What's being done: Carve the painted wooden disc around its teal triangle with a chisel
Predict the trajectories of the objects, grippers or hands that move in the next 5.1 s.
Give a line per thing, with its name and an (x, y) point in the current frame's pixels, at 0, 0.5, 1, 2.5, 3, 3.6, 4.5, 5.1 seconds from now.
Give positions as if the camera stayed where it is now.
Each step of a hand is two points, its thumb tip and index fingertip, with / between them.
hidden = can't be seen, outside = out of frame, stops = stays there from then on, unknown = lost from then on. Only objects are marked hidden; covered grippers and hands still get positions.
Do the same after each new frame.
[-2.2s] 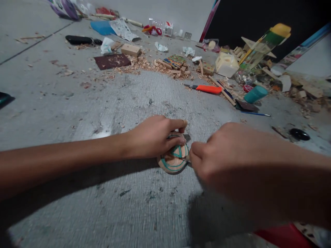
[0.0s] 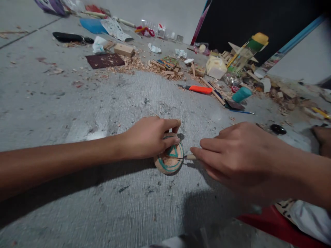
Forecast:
wooden disc with teal triangle: (170, 156) (170, 158) (171, 152) (171, 159) (168, 89) (159, 95) (174, 138) (175, 142)
wooden-handled chisel: (191, 157) (186, 152) (182, 146) (195, 143) (207, 118) (204, 125) (200, 144) (194, 143)
left hand: (176, 140)/(171, 139) (177, 140)/(170, 139) (175, 136)/(172, 135) (178, 141)/(172, 140) (171, 100)/(168, 92) (163, 91)/(159, 87) (177, 128)/(179, 128) (165, 154)/(170, 134)

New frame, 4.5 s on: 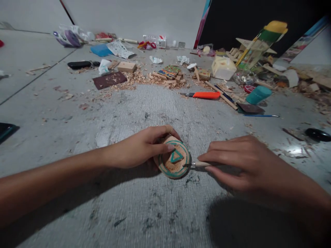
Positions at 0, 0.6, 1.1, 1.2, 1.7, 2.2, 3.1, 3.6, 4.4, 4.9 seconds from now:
wooden disc with teal triangle: (174, 158) (177, 162) (177, 162) (177, 162) (177, 162) (181, 163) (183, 166) (184, 167) stops
wooden-handled chisel: (206, 165) (199, 164) (196, 165) (196, 165) (206, 163) (206, 171) (202, 173) (274, 156) (207, 168) (204, 167)
left hand: (177, 147)/(181, 145) (166, 177)/(171, 151) (169, 176)/(171, 152) (168, 176)/(171, 152) (168, 176)/(169, 151) (181, 183)/(170, 156) (189, 190)/(171, 160) (187, 191)/(174, 159) (178, 186)/(189, 149) (180, 186)/(190, 149)
right hand: (210, 164)/(202, 169) (212, 163)/(202, 167) (210, 164)/(207, 172) (209, 167)/(200, 171) (209, 162)/(200, 163) (200, 170)/(200, 170) (195, 166)/(194, 170) (247, 155)/(262, 165) (211, 166)/(205, 164) (210, 166)/(207, 165)

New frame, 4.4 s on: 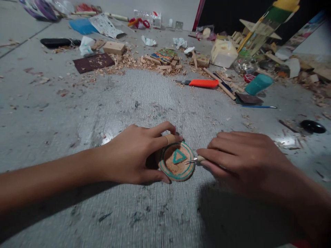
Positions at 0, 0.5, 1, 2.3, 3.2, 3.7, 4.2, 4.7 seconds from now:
wooden-handled chisel: (201, 160) (197, 159) (197, 159) (197, 162) (195, 161) (192, 161) (197, 163) (193, 162)
right hand: (205, 159)/(199, 156) (204, 158)/(200, 157) (202, 156)/(199, 158) (206, 159)/(210, 168) (207, 157)/(206, 165) (205, 155)/(196, 161) (201, 159)/(203, 163) (212, 157)/(206, 166)

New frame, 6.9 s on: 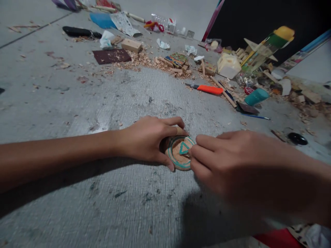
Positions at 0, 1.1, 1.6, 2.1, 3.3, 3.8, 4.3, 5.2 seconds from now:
wooden disc with teal triangle: (180, 152) (182, 152) (182, 153) (181, 132) (179, 132) (185, 153) (186, 154) (188, 161)
wooden-handled chisel: hidden (199, 152) (210, 139) (203, 133) (219, 122) (221, 118) (223, 139) (233, 148)
left hand: (176, 168)/(187, 138) (177, 170)/(187, 135) (175, 167)/(182, 139) (177, 149)/(187, 119) (175, 146)/(184, 119) (178, 173)/(189, 136) (174, 167)/(191, 138) (175, 171)/(193, 143)

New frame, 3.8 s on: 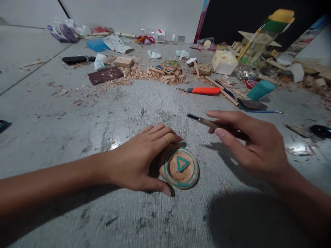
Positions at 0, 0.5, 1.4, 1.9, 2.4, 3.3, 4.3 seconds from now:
wooden disc with teal triangle: (180, 167) (181, 169) (184, 177) (184, 179) (181, 175) (180, 174) (168, 158)
wooden-handled chisel: (213, 125) (219, 149) (229, 161) (226, 171) (228, 171) (219, 175) (193, 158)
left hand: (174, 192)/(183, 147) (169, 186)/(185, 150) (169, 190)/(188, 155) (168, 190)/(190, 159) (173, 193)/(184, 156) (169, 194)/(182, 156) (179, 195)/(177, 141)
right hand: (216, 131)/(204, 119) (212, 138)/(207, 133) (210, 168)/(201, 170) (220, 177)/(199, 181) (221, 175)/(202, 181) (217, 179)/(195, 179) (206, 160)/(193, 158)

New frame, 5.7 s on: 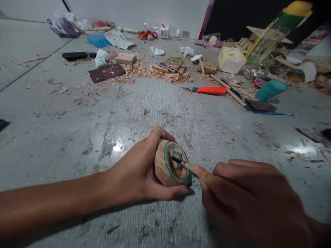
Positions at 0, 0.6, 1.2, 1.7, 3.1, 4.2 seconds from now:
wooden-handled chisel: (193, 169) (201, 167) (197, 173) (204, 169) (194, 173) (205, 169)
left hand: (189, 195)/(174, 146) (192, 198)/(176, 147) (191, 195)/(176, 146) (187, 196)/(175, 148) (190, 193)/(174, 147) (189, 204)/(176, 149)
right hand: (205, 179)/(200, 182) (211, 177)/(204, 181) (210, 190)/(199, 191) (203, 165)/(195, 170) (205, 183)/(197, 184) (212, 174)/(199, 176)

